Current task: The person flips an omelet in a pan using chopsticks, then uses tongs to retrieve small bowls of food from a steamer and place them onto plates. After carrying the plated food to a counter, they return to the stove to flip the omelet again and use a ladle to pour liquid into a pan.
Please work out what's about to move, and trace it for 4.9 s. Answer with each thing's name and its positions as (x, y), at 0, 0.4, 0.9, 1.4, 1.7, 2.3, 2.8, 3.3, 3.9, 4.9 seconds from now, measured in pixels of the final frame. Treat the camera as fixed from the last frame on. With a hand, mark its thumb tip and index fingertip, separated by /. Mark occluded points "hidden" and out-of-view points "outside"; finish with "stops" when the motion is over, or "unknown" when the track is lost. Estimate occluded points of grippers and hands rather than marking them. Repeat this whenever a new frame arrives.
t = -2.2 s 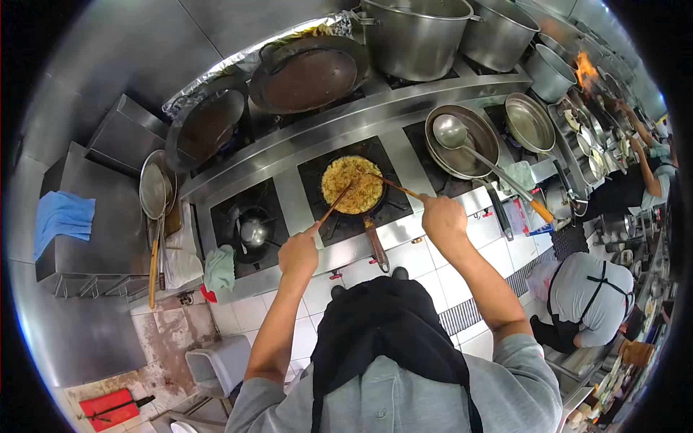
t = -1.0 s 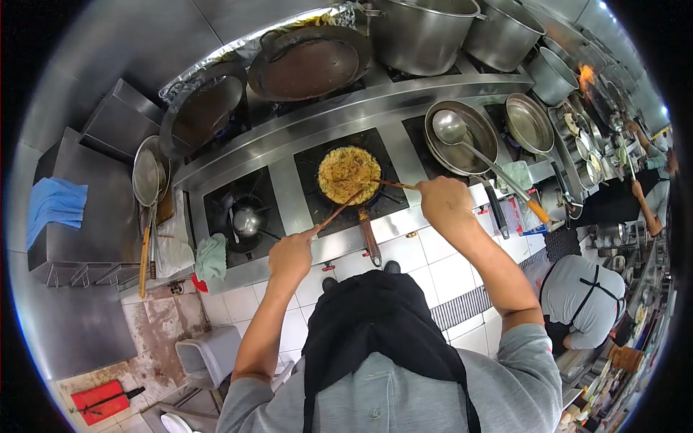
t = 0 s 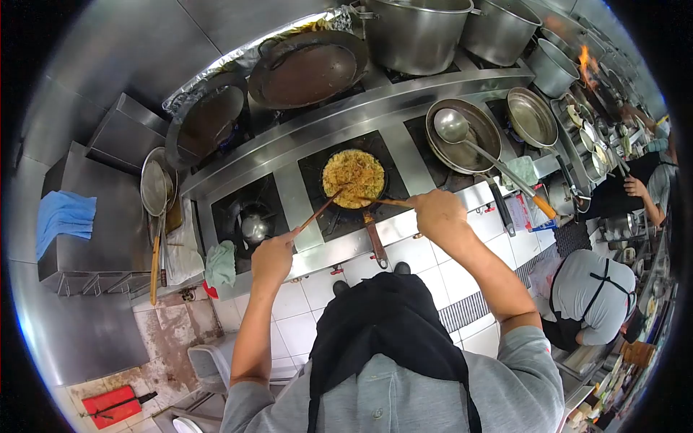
long wooden chopstick: (316, 214) (320, 208) (319, 200) (320, 204) (323, 211) (345, 207) (312, 205) (303, 198) (268, 231) (213, 306)
long wooden chopstick: (388, 201) (390, 182) (386, 184) (390, 185) (402, 186) (407, 181) (384, 176) (364, 180) (250, 263) (214, 304)
left hand: (288, 242)/(297, 231) (296, 234)/(306, 223) (296, 226)/(304, 215) (297, 242)/(303, 225) (299, 256)/(303, 240) (319, 238)/(327, 226) (294, 234)/(300, 223) (289, 246)/(288, 230) (272, 271)/(272, 260) (238, 329)/(244, 329)
right hand: (424, 211)/(417, 208) (427, 197)/(415, 189) (412, 194)/(412, 195) (425, 207)/(415, 198) (443, 218)/(430, 199) (437, 202)/(434, 201) (408, 191)/(405, 187) (402, 220)/(396, 203) (372, 238)/(390, 226) (364, 246)/(378, 229)

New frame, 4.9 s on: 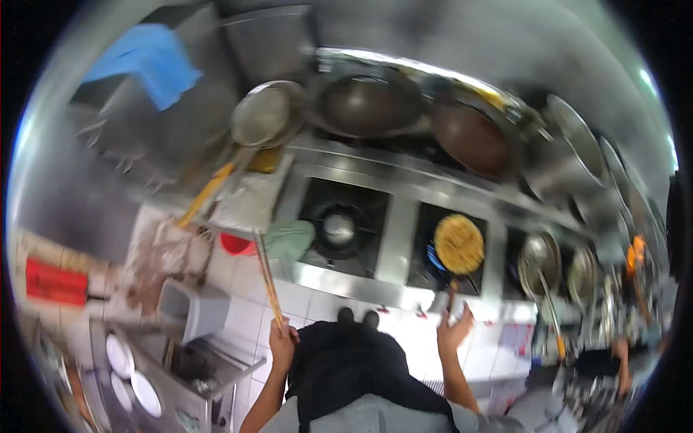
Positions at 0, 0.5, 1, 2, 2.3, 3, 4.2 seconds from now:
long wooden chopstick: (267, 281) (207, 303) (176, 308) (208, 324) (209, 292) (236, 335) (257, 326)
long wooden chopstick: (271, 281) (205, 308) (173, 309) (206, 324) (206, 293) (232, 335) (252, 325)
steel ladle with dark handle tip: (240, 166) (240, 166) (240, 166) (277, 106) (368, 100) (486, 175) (485, 276)
left hand: (285, 320)/(289, 323) (239, 331)/(236, 335) (200, 329)/(197, 331) (212, 320)/(211, 319) (216, 317)/(218, 318) (234, 343)/(236, 348) (260, 343)/(261, 347)
right hand: (447, 311)/(466, 305) (255, 268)/(252, 269) (222, 194)/(218, 200) (254, 147)/(255, 153) (345, 152)/(344, 159) (481, 228)/(482, 236) (468, 342)/(472, 345)

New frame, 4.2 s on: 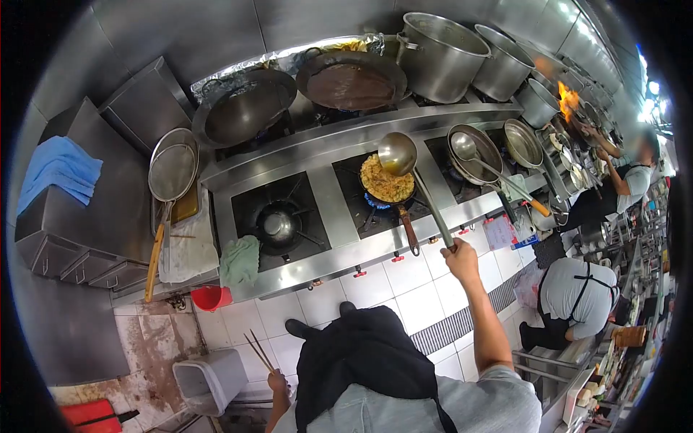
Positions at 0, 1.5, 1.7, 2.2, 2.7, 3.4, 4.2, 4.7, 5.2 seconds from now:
long wooden chopstick: (263, 353) (217, 377) (193, 376) (217, 308) (337, 235) stops
long wooden chopstick: (259, 355) (215, 378) (192, 377) (218, 306) (334, 235) (331, 243) stops
steel ladle with dark handle tip: (419, 184) (177, 205) (172, 210) stops
left hand: (277, 367)/(279, 371) (210, 370)/(216, 371) (209, 374)/(216, 372) (245, 328)/(255, 324) (314, 375)/(305, 367) (302, 412)/(294, 408) (310, 426)/(303, 421) outside outside
right hand: (444, 250)/(451, 250) (183, 252)/(190, 253) (191, 252)/(199, 241) (255, 347)/(259, 348) (350, 274)/(352, 269) (404, 238)/(410, 234) (409, 261)/(410, 260) (401, 334)/(403, 335) (327, 371)/(329, 370)

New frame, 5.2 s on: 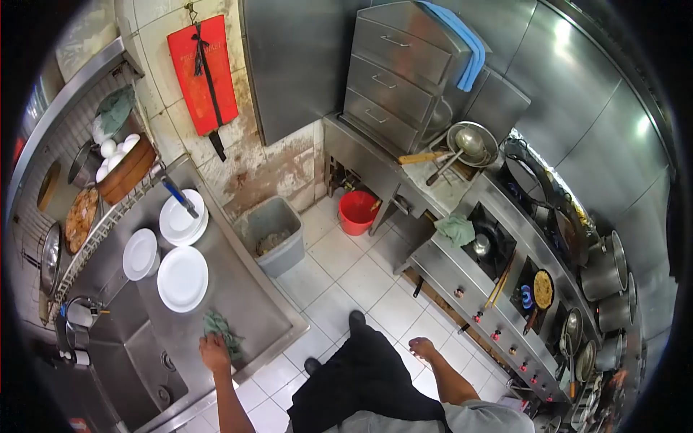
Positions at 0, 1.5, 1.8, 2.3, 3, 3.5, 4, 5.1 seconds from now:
dark green cloth: (220, 329) (230, 340) (252, 332) (265, 314) stops
steel steamer drawer: (379, 118) (325, 152) stops
metal tongs with blue handles: (179, 196) (179, 196) (179, 196) (179, 196) (170, 189) (179, 195) (321, 175) (351, 121)
left hand: (221, 337)/(215, 339) (233, 341)/(218, 346) (253, 337)/(240, 335) (248, 298)/(229, 291) (180, 190)/(175, 189) (183, 186)/(184, 189) (241, 224)/(237, 217) (180, 252)/(169, 258)
right hand: (411, 340)/(408, 341) (311, 164)/(320, 154) (310, 167)/(318, 156) (303, 245)/(298, 237) (309, 235)/(304, 232) (293, 201)/(283, 208) (327, 177)/(325, 182) (364, 135)/(365, 135)

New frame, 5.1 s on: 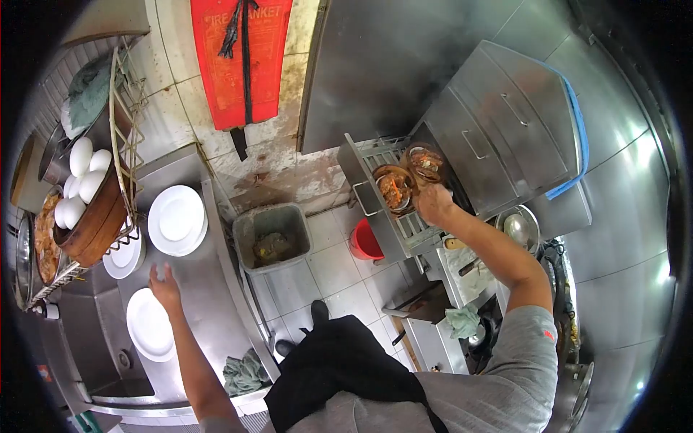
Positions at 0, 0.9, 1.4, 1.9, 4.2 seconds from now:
metal tongs with blue handles: (418, 182) (444, 228) (421, 189) (478, 187) (429, 227)
round white plate: (177, 219) (171, 233) (198, 307) (199, 320) (207, 306)
bamboo basket with bowl of orange food: (393, 189) (406, 208) (412, 201) stops
left hand: (167, 265)/(153, 265) (166, 251)/(160, 257) (192, 328)/(181, 329) (194, 340)/(184, 344) (210, 349)/(199, 345)
right hand: (426, 208)/(426, 206) (448, 234)/(448, 229) (427, 197)/(427, 197) (492, 195)/(466, 192) (445, 239)/(448, 231)

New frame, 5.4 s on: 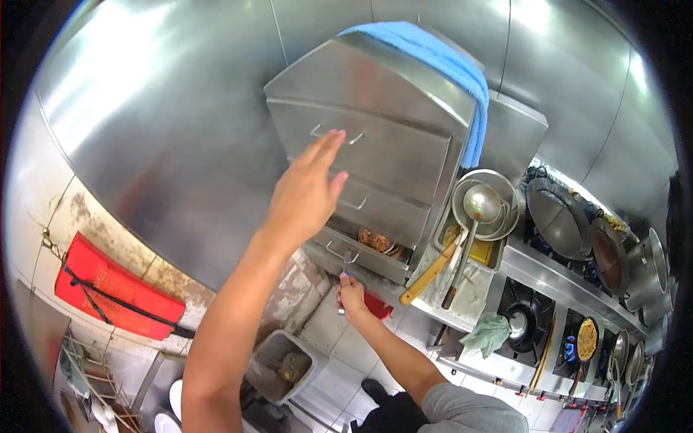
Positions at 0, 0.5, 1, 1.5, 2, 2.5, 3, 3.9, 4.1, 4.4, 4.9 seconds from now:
steel steamer drawer: (349, 251) (393, 256) (393, 256) (393, 256) (393, 256) (393, 256) hidden hidden hidden hidden hidden
steel steamer drawer: (360, 141) (319, 184) (307, 198) (301, 201) (319, 184) (353, 142) stops
steel steamer drawer: (366, 206) (366, 206) (366, 206) (366, 206) (366, 206) (366, 206) (327, 240) (268, 303) stops
metal tongs with blue handles: (345, 277) (374, 306) (370, 340) (375, 348) (377, 340) (389, 343) (405, 362) (432, 348) (425, 310) (320, 275) (372, 309)
left hand: (339, 177)/(341, 140) (303, 196)/(305, 190) (284, 216)/(288, 205) (276, 224)/(283, 211) (294, 195)/(303, 187) (343, 177)/(343, 169) (321, 259)/(324, 254) (260, 335)/(263, 328) (236, 364)/(228, 356) outside/(222, 432) outside
right hand: (341, 274)/(338, 282) (371, 311)/(372, 319) (367, 347)/(372, 351) (374, 357)/(379, 354) (377, 352)/(383, 347) (389, 357)/(394, 352) (404, 374)/(410, 371) (437, 361)/(444, 346) (414, 334)/(425, 308) (345, 295)/(341, 268) (394, 319)/(377, 291)

